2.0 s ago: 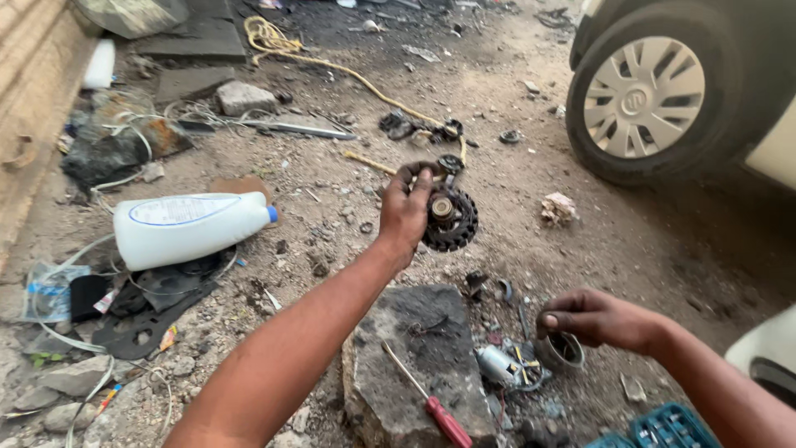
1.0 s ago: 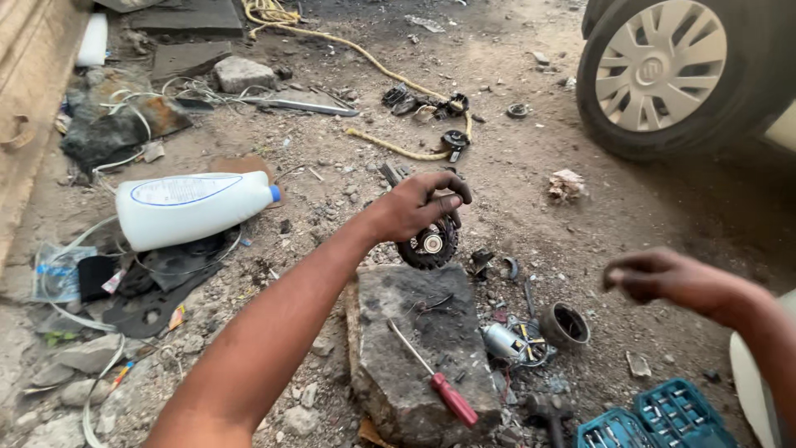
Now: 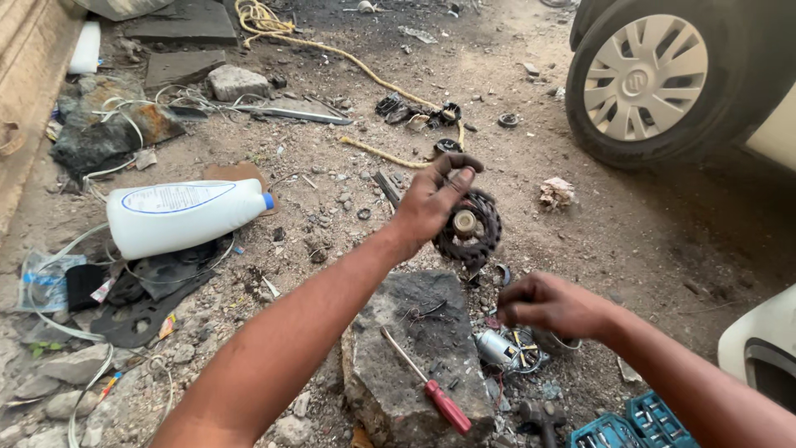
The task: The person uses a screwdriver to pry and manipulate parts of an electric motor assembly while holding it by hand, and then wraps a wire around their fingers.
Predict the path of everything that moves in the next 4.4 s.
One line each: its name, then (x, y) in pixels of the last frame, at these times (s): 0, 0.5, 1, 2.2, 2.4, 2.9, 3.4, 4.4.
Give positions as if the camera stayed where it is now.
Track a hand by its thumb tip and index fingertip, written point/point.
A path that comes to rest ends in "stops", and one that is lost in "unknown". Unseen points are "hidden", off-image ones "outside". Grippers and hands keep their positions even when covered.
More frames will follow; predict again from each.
black toothed motor armature: (466, 228) (452, 215) (427, 237) (402, 237) (419, 249) (385, 202) (369, 207) (373, 172)
left hand: (468, 173)/(479, 172) (438, 166)/(443, 166) (444, 192)/(448, 191) (418, 187)/(429, 187) (444, 214)/(447, 215) (370, 164)/(375, 160) (356, 162)/(363, 164) (338, 132)/(351, 133)
right hand: (508, 315)/(507, 324) (527, 317)/(540, 335) (577, 245)/(567, 256) (657, 244)/(650, 249) (683, 211)/(678, 217) (678, 328)/(684, 335) (666, 296)/(662, 300) (673, 381)/(669, 386)

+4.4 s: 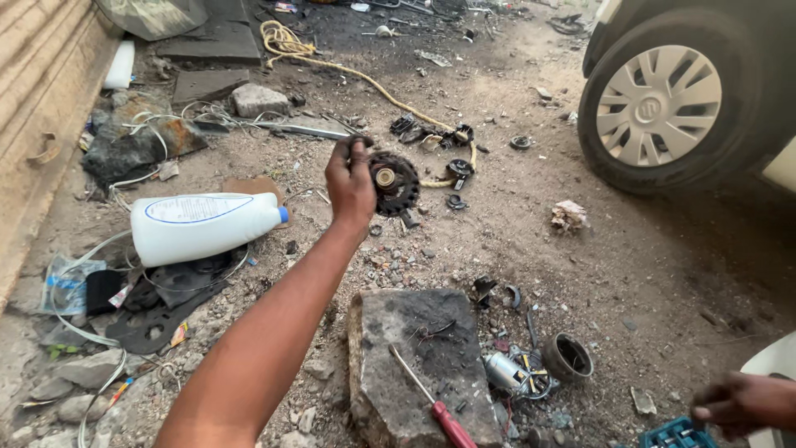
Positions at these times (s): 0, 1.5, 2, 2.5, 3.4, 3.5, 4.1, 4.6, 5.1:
black toothed motor armature: (391, 183) (498, 241) (485, 240) (497, 257) (503, 315) (503, 315) (503, 309) (530, 285) (529, 283)
left hand: (358, 144)/(370, 145) (503, 183)/(510, 184) (490, 187)/(490, 192) (504, 206)/(504, 206) (536, 277)/(552, 281) (538, 278)/(553, 282) (530, 254)/(547, 262) (544, 335)/(533, 278) (500, 317)/(492, 279)
right hand: (691, 406)/(687, 410) (519, 316)/(527, 335) (551, 240)/(536, 250) (533, 232)/(526, 255) (550, 235)/(546, 253) (554, 235)/(549, 251) (581, 233)/(572, 248) (589, 227)/(579, 240) (573, 235)/(568, 253)

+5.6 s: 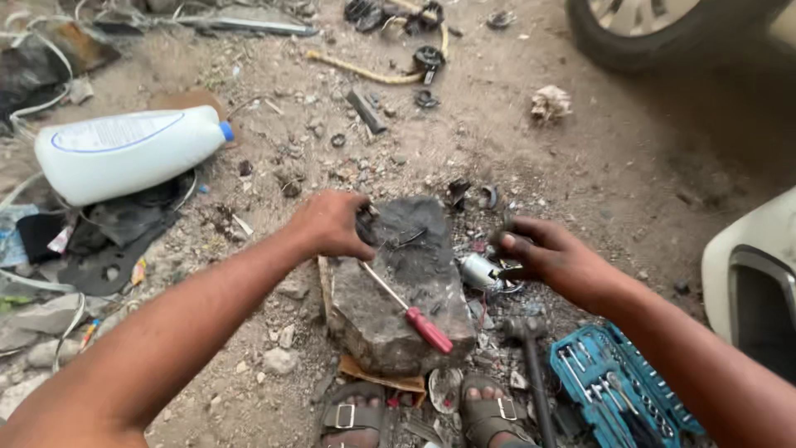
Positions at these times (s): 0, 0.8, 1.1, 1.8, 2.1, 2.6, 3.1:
black toothed motor armature: (366, 224) (319, 278) (297, 311) (301, 320) (301, 320) (301, 320) hidden
left hand: (365, 261)/(361, 217) (341, 303)/(314, 269) (315, 325)/(284, 301) (464, 284)/(466, 270) (457, 262)/(465, 240) (501, 102)/(519, 85) (557, 176)/(575, 163)
right hand: (505, 235)/(491, 240) (581, 327)/(581, 325) (561, 322)/(557, 316) (550, 316)/(543, 298) (608, 297)/(605, 270) (687, 202)/(676, 161) (633, 167)/(626, 121)

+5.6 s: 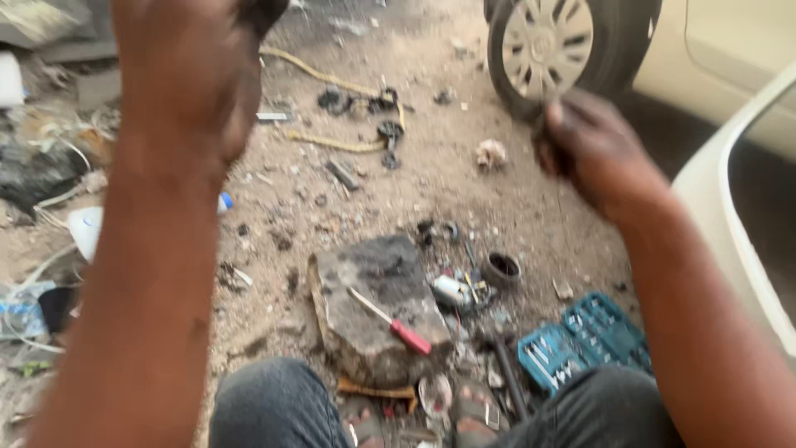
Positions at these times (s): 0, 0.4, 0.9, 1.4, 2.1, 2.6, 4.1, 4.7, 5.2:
thin copper wire: (558, 205) (313, 85) (268, 149) (251, 124) (251, 151) (229, 141) hidden hidden hidden
left hand: outside (290, 60)/(288, 46) (201, 81)/(214, 82) (213, 81)/(218, 71) (230, 112)/(233, 107) (205, 112)/(206, 105) (250, 128)/(253, 123) (137, 145)/(134, 137) unknown
right hand: (547, 100)/(531, 125) (518, 175)/(496, 185) (484, 201)/(470, 208) (486, 193)/(481, 200) (482, 198)/(470, 198) (474, 222)/(468, 213) (515, 192)/(507, 193) (576, 190)/(569, 192) (745, 227)/(747, 231)

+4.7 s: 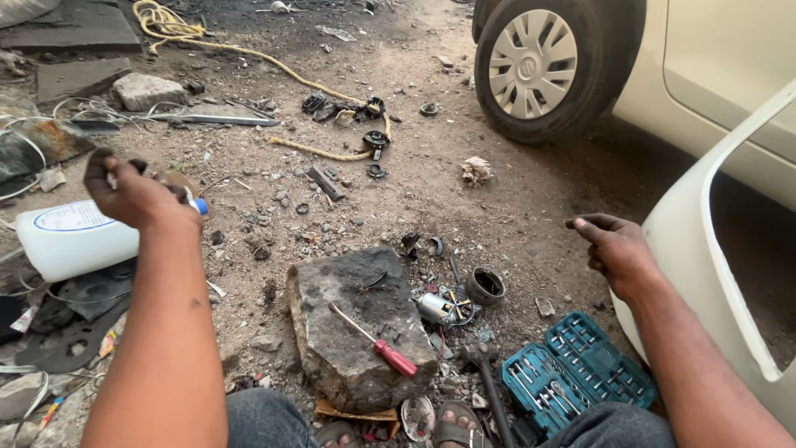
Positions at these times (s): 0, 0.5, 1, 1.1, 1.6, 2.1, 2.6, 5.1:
thin copper wire: hidden hidden (601, 230) (590, 210) (561, 208) (516, 207) (493, 201) hidden
right hand: (579, 221)/(572, 222) (747, 263)/(748, 267) (662, 210)/(654, 211) (634, 192)/(628, 193) (623, 179)/(617, 179) (561, 230)/(556, 237) (502, 226)/(489, 210) unknown

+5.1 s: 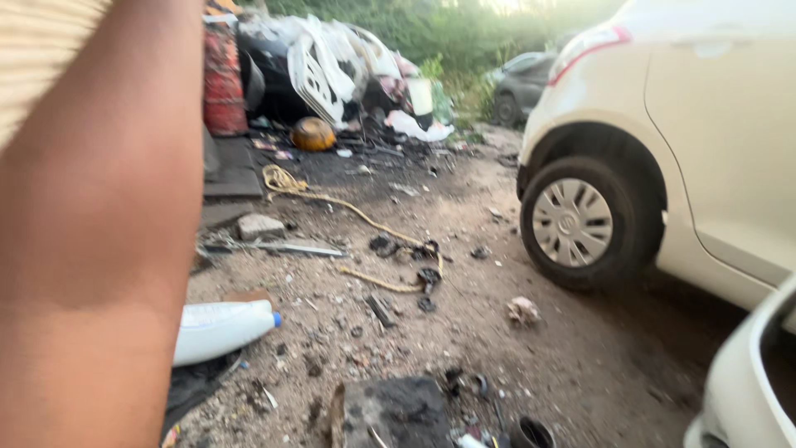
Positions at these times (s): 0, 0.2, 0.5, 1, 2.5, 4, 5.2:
thin copper wire: hidden hidden hidden hidden (480, 250) (407, 248) (427, 270)
left hand: (333, 9)/(321, 2) (398, 11)/(388, 4) (489, 128)/(490, 127) (491, 171)/(499, 195) (500, 231)/(480, 232) (376, 200)/(410, 158) (415, 222)/(427, 171)

